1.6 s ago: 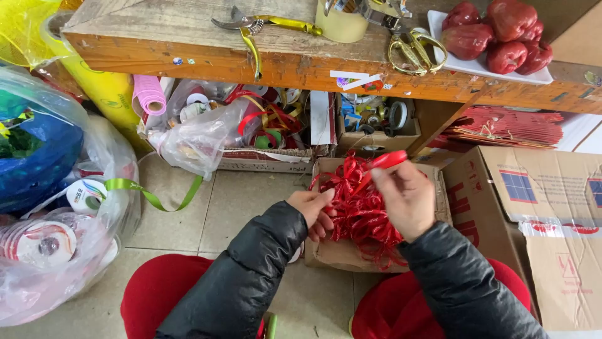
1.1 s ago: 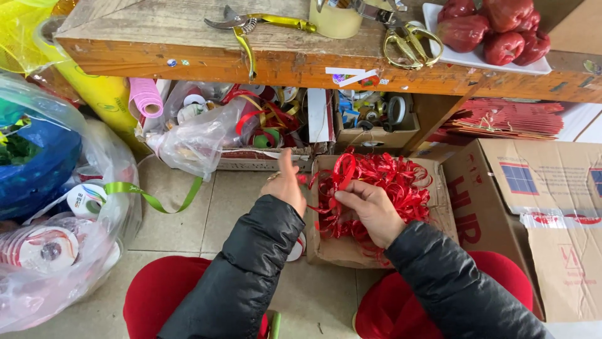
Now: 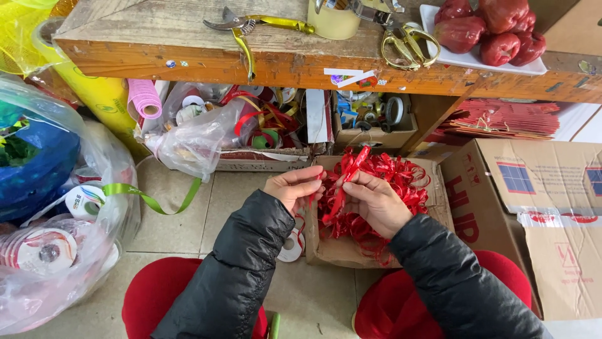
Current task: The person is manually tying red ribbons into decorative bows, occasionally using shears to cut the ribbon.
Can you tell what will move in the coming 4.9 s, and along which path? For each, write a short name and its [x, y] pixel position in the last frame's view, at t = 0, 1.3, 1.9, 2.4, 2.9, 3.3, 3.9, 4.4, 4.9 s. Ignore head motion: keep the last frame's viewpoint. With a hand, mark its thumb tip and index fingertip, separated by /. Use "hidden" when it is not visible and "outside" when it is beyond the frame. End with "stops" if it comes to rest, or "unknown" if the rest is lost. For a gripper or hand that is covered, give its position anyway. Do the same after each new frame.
red ribbon bow: [346, 179] [347, 182] [335, 181] [351, 188] [416, 167] [395, 180] [421, 156] [355, 179] [352, 179]
left hand: [322, 184]/[317, 167] [328, 197]/[327, 174] [328, 201]/[326, 176] [320, 179]/[322, 165] [341, 214]/[345, 204] [342, 192]/[335, 181] [355, 221]/[348, 199] [334, 191]/[336, 167] [333, 191]/[333, 160]
right hand: [346, 185]/[340, 185] [345, 184]/[343, 186] [330, 189]/[333, 186] [344, 191]/[339, 193] [408, 179]/[400, 182] [391, 184]/[382, 187] [418, 165]/[407, 164] [355, 183]/[346, 180] [353, 182]/[344, 176]

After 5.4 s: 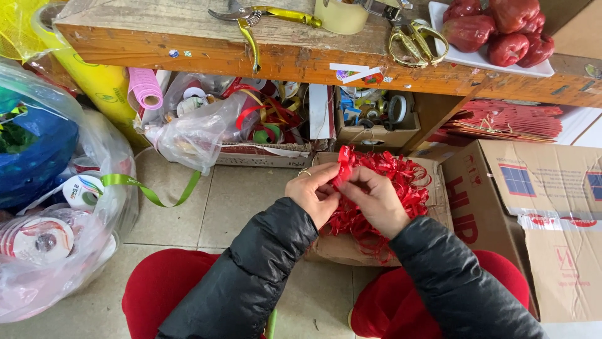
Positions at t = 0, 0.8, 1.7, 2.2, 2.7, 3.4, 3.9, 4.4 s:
red ribbon bow: [343, 169] [554, 120] [319, 218] [322, 211] [348, 173] [345, 175] [332, 180] [343, 180]
left hand: [335, 193]/[340, 168] [323, 179]/[321, 173] [338, 184]/[332, 215] [322, 167]/[326, 165] [319, 177]/[304, 159] [327, 189]/[327, 168] [329, 193]/[330, 174] [328, 193]/[329, 159]
right hand: [337, 183]/[336, 182] [553, 128]/[551, 133] [324, 233]/[323, 234] [331, 225]/[321, 229] [342, 176]/[340, 175] [340, 180]/[336, 179] [333, 187]/[332, 188] [342, 182]/[339, 185]

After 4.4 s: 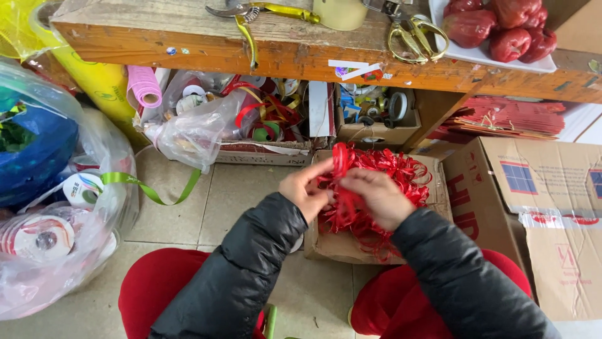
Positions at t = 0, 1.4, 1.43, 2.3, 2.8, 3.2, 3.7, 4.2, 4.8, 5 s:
red ribbon bow: [342, 179] [362, 172] [362, 172] [341, 177] [466, 115] [336, 231] [330, 247] [330, 254] [322, 214] [330, 189]
left hand: [328, 192]/[328, 158] [340, 193]/[341, 166] [341, 193]/[341, 166] [343, 191]/[349, 164] [345, 212]/[346, 196] [308, 146]/[312, 137] [347, 193]/[348, 239] [361, 212]/[357, 209] [319, 161]/[325, 162] [302, 153]/[305, 150]
right hand: [341, 181]/[339, 184] [357, 175]/[355, 174] [356, 175]/[355, 173] [338, 183]/[337, 179] [457, 123]/[457, 115] [335, 249]/[328, 256] [327, 265]/[326, 270] [326, 258]/[314, 262] [326, 228]/[320, 230] [334, 199]/[327, 201]

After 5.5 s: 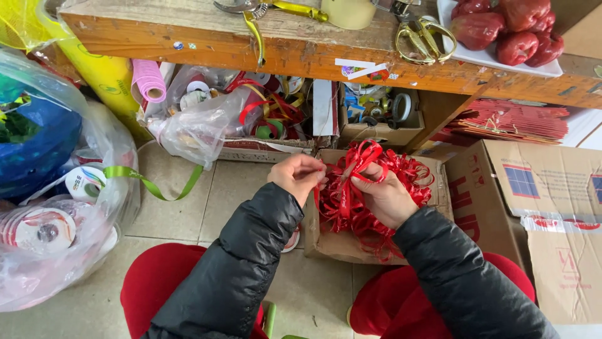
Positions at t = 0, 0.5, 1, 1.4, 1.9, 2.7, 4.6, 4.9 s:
red ribbon bow: [356, 173] [354, 173] [340, 176] [337, 181] [396, 206] [391, 177] [421, 108] [489, 116]
left hand: [322, 173]/[321, 166] [327, 185]/[329, 159] [326, 185]/[329, 165] [336, 185]/[337, 162] [343, 177]/[358, 183] [345, 185]/[335, 175] unknown
right hand: [351, 177]/[348, 170] [345, 181]/[344, 170] [335, 182]/[331, 176] [329, 185]/[325, 179] [380, 204]/[368, 214] [378, 182]/[376, 175] [415, 145]/[413, 126] [475, 136]/[475, 144]

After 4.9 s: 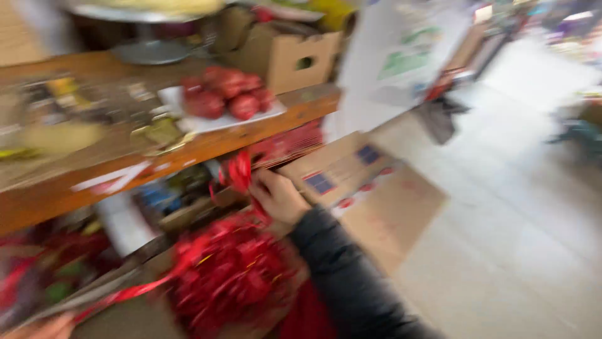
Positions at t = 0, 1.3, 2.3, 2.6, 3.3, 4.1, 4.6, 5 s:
red ribbon bow: [239, 175] outside [164, 288] [160, 292] [157, 301] [202, 263] [220, 243] [177, 280]
left hand: [98, 315]/[97, 298] [107, 308]/[111, 297] [143, 318]/[131, 298] [156, 315]/[144, 294] [131, 324]/[120, 298] [159, 317]/[166, 305] [174, 326]/[169, 310] [153, 306]/[148, 296]
right hand: [250, 186]/[256, 192] outside [157, 302]/[150, 299] [157, 308]/[150, 303] [146, 306]/[148, 307] [189, 279]/[181, 279] [209, 258]/[201, 256] [175, 280]/[173, 273]

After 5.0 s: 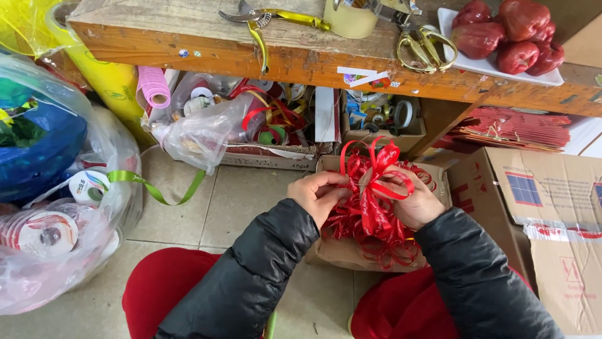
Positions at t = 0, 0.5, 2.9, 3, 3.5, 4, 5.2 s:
red ribbon bow: [374, 182] [366, 182] [510, 132] [478, 137] [332, 234] [335, 236] [363, 180]
left hand: [347, 188]/[349, 179] [345, 194]/[349, 171] [322, 171]/[331, 163] [327, 173]/[334, 168] [317, 178]/[310, 186] [344, 198]/[354, 211] [329, 181]/[331, 188]
right hand: [374, 181]/[376, 175] [364, 183]/[361, 180] [491, 142]/[490, 154] [464, 148]/[466, 158] [335, 243]/[329, 248] [332, 232]/[330, 234] [359, 177]/[358, 179]

